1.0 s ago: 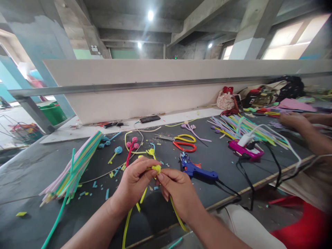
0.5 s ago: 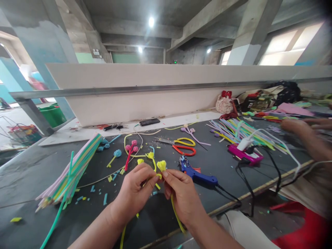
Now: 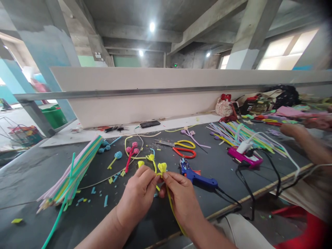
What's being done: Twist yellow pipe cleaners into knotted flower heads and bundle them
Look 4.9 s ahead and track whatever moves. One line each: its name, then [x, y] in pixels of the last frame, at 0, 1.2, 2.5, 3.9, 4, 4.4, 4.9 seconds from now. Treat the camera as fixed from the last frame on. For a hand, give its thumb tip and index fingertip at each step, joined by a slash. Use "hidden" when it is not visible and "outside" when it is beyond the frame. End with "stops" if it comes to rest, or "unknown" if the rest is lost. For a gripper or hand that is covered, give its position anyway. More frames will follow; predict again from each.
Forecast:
yellow pipe cleaner flower with long stems: [162, 168] [160, 199] [147, 191] [134, 245] outside [152, 189] [149, 195]
left hand: [156, 177]/[156, 187] [168, 188]/[165, 189] [145, 201]/[141, 217] [147, 236]/[143, 227] [151, 228]/[147, 213] [150, 202]/[154, 206] [149, 217]/[153, 227]
right hand: [163, 172]/[156, 178] [166, 205]/[160, 216] [155, 200]/[153, 212] [142, 242]/outside [146, 246]/outside [161, 194]/[158, 201] [159, 199]/[157, 215]

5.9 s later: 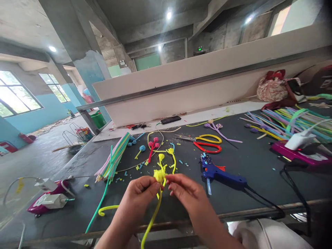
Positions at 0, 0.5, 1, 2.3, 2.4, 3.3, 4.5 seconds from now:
yellow pipe cleaner flower with long stems: [160, 178] [175, 198] [171, 202] [157, 223] [156, 220] [172, 190] [157, 207]
left hand: [162, 184]/[159, 196] [177, 210]/[175, 219] [168, 211]/[166, 218] [148, 217]/[149, 222] [148, 215]/[149, 222] [165, 200]/[173, 198] [150, 214]/[153, 221]
right hand: [170, 185]/[163, 178] [170, 203]/[171, 203] [173, 209]/[166, 204] [158, 221]/[161, 233] [159, 219]/[160, 230] [177, 194]/[170, 190] [154, 207]/[156, 213]

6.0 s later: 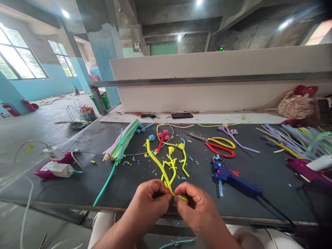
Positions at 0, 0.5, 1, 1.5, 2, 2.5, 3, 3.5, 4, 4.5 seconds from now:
yellow pipe cleaner flower with long stems: [175, 196] [173, 198] [182, 197] [185, 195] [182, 193] [192, 150] [195, 156] [190, 153] [191, 155] [189, 151]
left hand: [167, 197]/[168, 200] [167, 197]/[176, 187] [178, 198]/[176, 207] [184, 198]/[182, 204] [189, 193]/[184, 197] [194, 154]/[195, 159] [194, 157]/[191, 162] [194, 155]/[190, 161] [191, 153]/[189, 161] [189, 153]/[185, 160]
right hand: [176, 198]/[175, 201] [176, 198]/[178, 200] [181, 190]/[182, 198] [186, 183]/[182, 188] [180, 191]/[175, 188] [199, 149]/[188, 148] [199, 150]/[193, 151] [193, 151]/[189, 152] [192, 148]/[189, 151] [191, 154]/[188, 153]

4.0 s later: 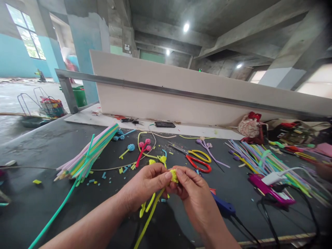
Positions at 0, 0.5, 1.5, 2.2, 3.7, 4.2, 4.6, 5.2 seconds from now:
yellow pipe cleaner flower with long stems: [173, 176] [172, 171] [175, 174] [178, 177] [173, 173] [179, 182] [180, 185] [182, 188]
left hand: [175, 175]/[171, 184] [172, 174]/[167, 182] [171, 180]/[167, 188] [171, 186]/[170, 193] [173, 182]/[170, 187] [176, 189]/[174, 197] [177, 192]/[173, 203] [174, 191]/[175, 198]
right hand: [176, 169]/[171, 171] [174, 176]/[170, 173] [171, 178]/[172, 180] [175, 180]/[170, 182] [175, 181]/[173, 182] [176, 188]/[175, 182] [176, 191]/[175, 189] [180, 197]/[175, 192]

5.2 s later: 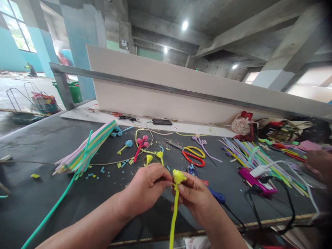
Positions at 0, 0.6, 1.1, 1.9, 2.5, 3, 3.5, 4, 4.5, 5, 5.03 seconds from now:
yellow pipe cleaner flower with long stems: [178, 178] [178, 178] [183, 170] [180, 175] [179, 174] [177, 173] [184, 184] [193, 179] [199, 182] [187, 179] [186, 179]
left hand: [171, 181]/[171, 187] [170, 180]/[171, 187] [177, 183]/[177, 181] [178, 181]/[169, 187] [165, 183]/[165, 191] [165, 182]/[165, 189] [182, 193]/[172, 193] [189, 192]/[181, 192] [182, 182]/[184, 190] [180, 183]/[181, 189] [180, 182]/[181, 189]
right hand: [177, 186]/[172, 182] [175, 185]/[171, 182] [178, 174]/[178, 173] [174, 182]/[177, 182] [174, 180]/[177, 185] [174, 178]/[178, 186] [185, 193]/[183, 187] [192, 187]/[185, 182] [195, 187]/[190, 182] [183, 185]/[180, 185] [183, 184]/[181, 185]

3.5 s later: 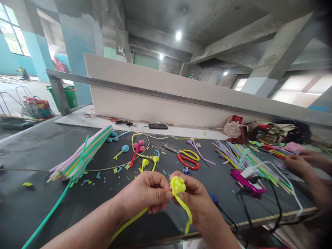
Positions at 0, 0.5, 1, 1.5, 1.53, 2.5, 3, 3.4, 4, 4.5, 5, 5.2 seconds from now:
yellow pipe cleaner flower with long stems: [177, 186] [185, 180] [190, 183] [180, 181] [179, 181] [179, 222] [164, 235] [158, 232] [154, 233] [147, 219] [152, 218] [151, 216]
left hand: [175, 194]/[167, 195] [182, 193]/[175, 193] [175, 184]/[177, 191] [174, 185]/[175, 191] [173, 184]/[174, 190] [167, 231]/[175, 226] outside/[161, 240] [149, 243]/[159, 238] [150, 248]/[158, 241] [142, 220]/[148, 225] [147, 234]/[153, 229] [144, 233]/[153, 222]
right hand: [177, 194]/[176, 189] [184, 188]/[178, 184] [187, 188]/[183, 183] [176, 186]/[174, 187] [177, 186]/[174, 187] [180, 189]/[165, 212] [160, 236]/[159, 228] [155, 230]/[155, 227] [153, 233]/[150, 232] [150, 222]/[146, 224] [153, 224]/[149, 219] [150, 223]/[150, 219]

